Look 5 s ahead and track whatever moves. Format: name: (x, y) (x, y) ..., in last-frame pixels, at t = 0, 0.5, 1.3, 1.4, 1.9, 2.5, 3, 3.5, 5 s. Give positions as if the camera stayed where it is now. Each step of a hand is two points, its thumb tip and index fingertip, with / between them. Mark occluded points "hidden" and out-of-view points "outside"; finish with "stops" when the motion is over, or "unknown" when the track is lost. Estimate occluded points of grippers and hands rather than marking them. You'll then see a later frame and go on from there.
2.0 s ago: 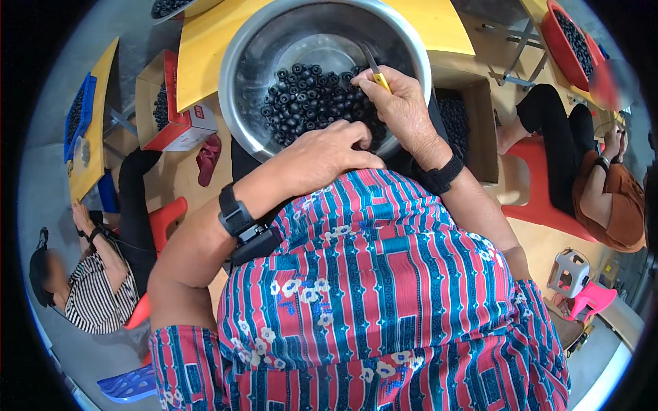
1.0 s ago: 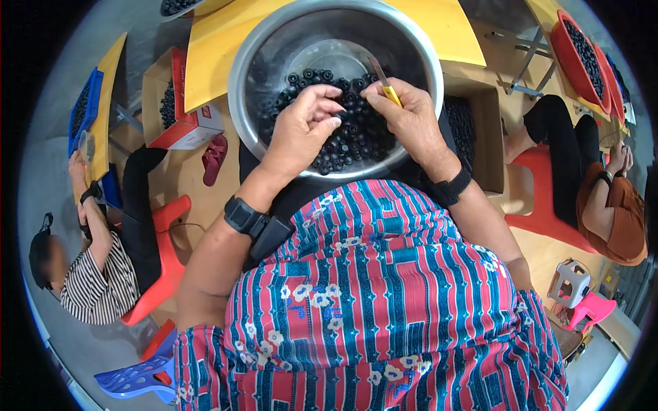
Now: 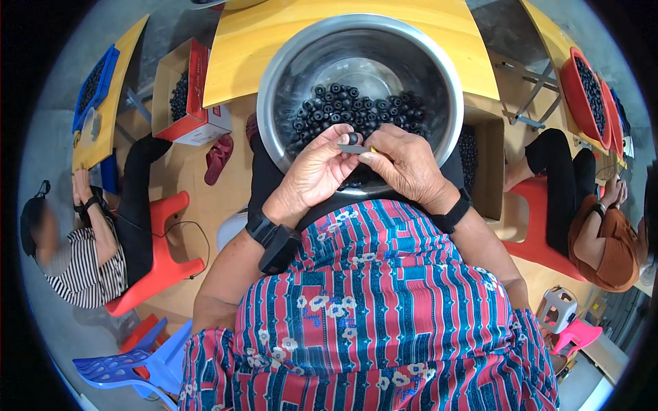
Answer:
small knife with yellow handle: (365, 150) (367, 146) (382, 133) (377, 135) (382, 133) (364, 146) (366, 136) (372, 141) (414, 115)
left hand: (340, 139)/(348, 127) (343, 142)/(351, 132) (344, 141)/(349, 135) (345, 140)/(352, 133) (348, 139)/(364, 138) (345, 134)/(358, 139) (349, 137)/(361, 146) (345, 132)/(364, 136) (362, 156)/(369, 141)
right hand: (362, 159)/(372, 151) (363, 156)/(373, 146) (363, 149)/(365, 124) (362, 152)/(360, 126) (365, 149)/(367, 132) (361, 154)/(372, 145) (365, 147)/(375, 142) (360, 151)/(356, 129) (391, 118)/(392, 116)

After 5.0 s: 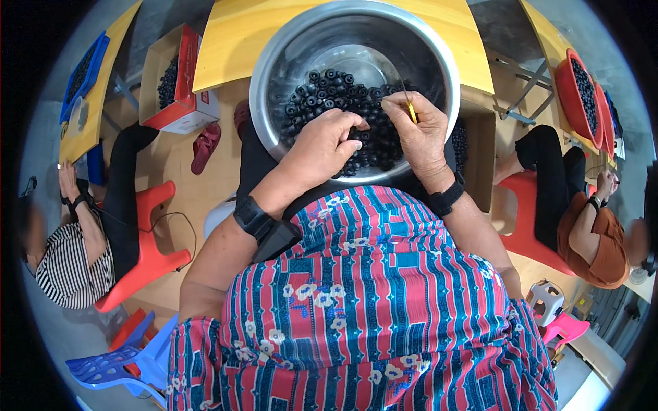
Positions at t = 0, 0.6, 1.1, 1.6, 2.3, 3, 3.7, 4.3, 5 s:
small knife with yellow handle: (409, 104) (406, 106) (389, 112) (380, 123) (362, 131) (361, 131) (379, 120) (370, 139) (360, 133)
left hand: (355, 144)/(362, 129) (358, 142)/(355, 127) (360, 128)/(356, 120) (354, 126)/(365, 128) (345, 119)/(354, 123) (340, 119)/(355, 125) (342, 119)/(357, 125) (346, 123)/(355, 123) (341, 120)/(355, 124)
right hand: (386, 107)/(387, 104) (383, 110)/(384, 105) (367, 127)/(367, 125) (361, 137)/(359, 118) (358, 141)/(368, 132) (359, 139)/(368, 131) (360, 133)/(361, 109) (367, 138)/(357, 119) (353, 142)/(369, 130)

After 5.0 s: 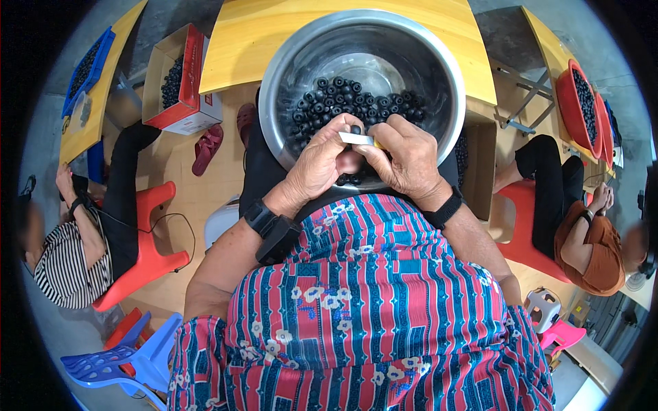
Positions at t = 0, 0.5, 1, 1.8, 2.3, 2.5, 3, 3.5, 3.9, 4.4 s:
small knife with yellow handle: (367, 141) (367, 139) (380, 118) (367, 146) (381, 135) (381, 126) (383, 126) (382, 124) (359, 139) (360, 136)
right hand: (360, 150)/(375, 138) (360, 149)/(375, 137) (376, 127)/(387, 128) (364, 145)/(359, 124) (366, 144)/(370, 132) (363, 133)/(373, 124) (362, 137)/(365, 127) (367, 139)/(371, 120) (358, 147)/(374, 143) (360, 145)/(374, 140)

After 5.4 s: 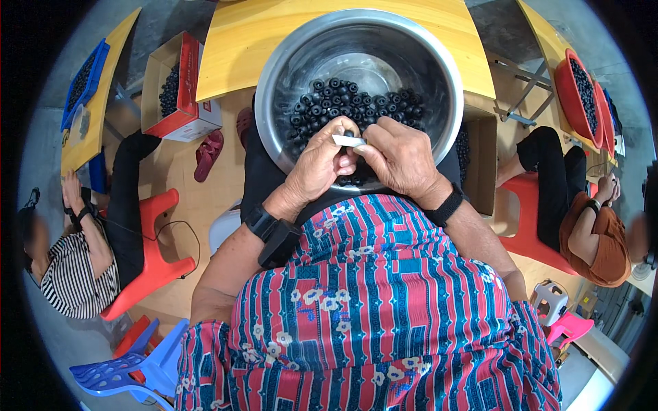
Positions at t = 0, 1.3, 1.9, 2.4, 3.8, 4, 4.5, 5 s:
small knife with yellow handle: (358, 142) (364, 162) (371, 162) (398, 121) (361, 138) (371, 124) (362, 139) (363, 139)
small dark round fruit: (349, 135) (350, 132) (351, 134) (352, 134) (330, 134) (326, 135) stops
left hand: (343, 126)/(353, 139) (338, 125)/(355, 134) (338, 124)/(352, 136) (339, 128)/(355, 135) (321, 114)/(339, 119) (318, 114)/(332, 125) stops
right hand: (359, 149)/(373, 143) (365, 154)/(357, 145) (368, 158)/(360, 150) (374, 127)/(384, 126) (369, 146)/(366, 137) (371, 140)/(368, 134) (368, 154)/(364, 138) (373, 147)/(374, 143)

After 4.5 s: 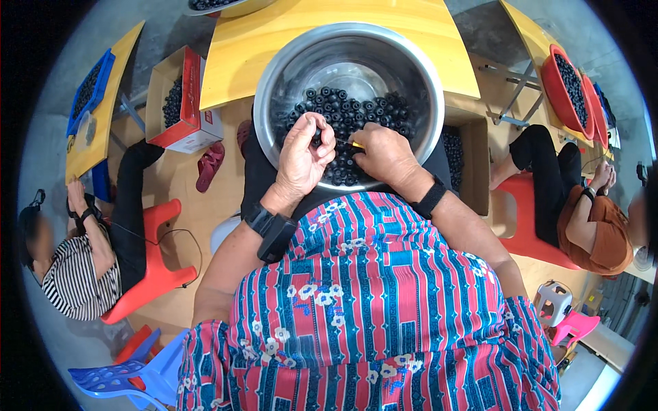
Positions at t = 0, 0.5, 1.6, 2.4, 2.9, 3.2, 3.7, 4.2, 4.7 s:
small knife with yellow handle: (354, 144) (355, 143) (360, 138) (361, 135) (365, 129) (362, 131) (347, 143) stops
left hand: (308, 118)/(321, 126) (310, 119)/(321, 128) (344, 133)/(349, 135) (329, 124)/(346, 137) (331, 125)/(345, 137) (335, 131)/(346, 137) (328, 128)/(337, 135) stops
right hand: (360, 157)/(355, 143) (364, 151)/(365, 147) (358, 145)/(351, 130) (345, 149)/(339, 127) (348, 143)/(347, 125) (346, 149)/(348, 133) (348, 151)/(357, 143) (346, 148)/(359, 142) (347, 146)/(358, 142)

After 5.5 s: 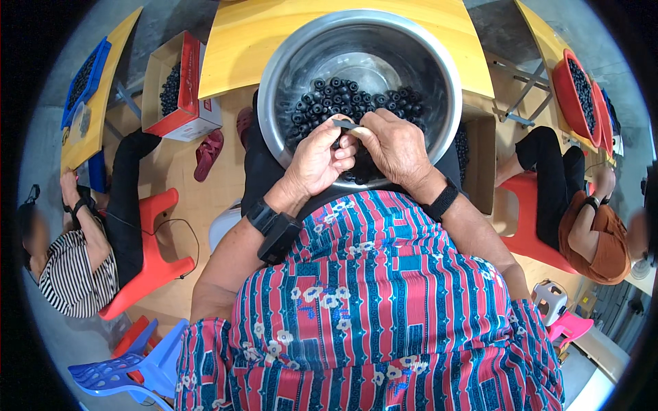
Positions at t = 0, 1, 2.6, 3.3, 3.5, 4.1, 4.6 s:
small knife with yellow handle: (355, 127) (372, 113) (367, 138) (361, 137) (361, 136) (378, 112) (382, 119)
small dark round fruit: (345, 124) (347, 128) (349, 125) (346, 128) (346, 128) (349, 126) (363, 128)
left hand: (338, 124)/(347, 126) (338, 123)/(348, 131) (341, 124)/(345, 128) (340, 124)/(349, 134) (339, 124)/(349, 135) (339, 121)/(352, 129) (347, 125)/(361, 130)
right hand: (357, 132)/(367, 132) (374, 120)/(385, 125) (361, 135)/(358, 123) (359, 146)/(368, 135) (359, 145)/(368, 136) (371, 122)/(376, 120) (361, 134)/(362, 123)

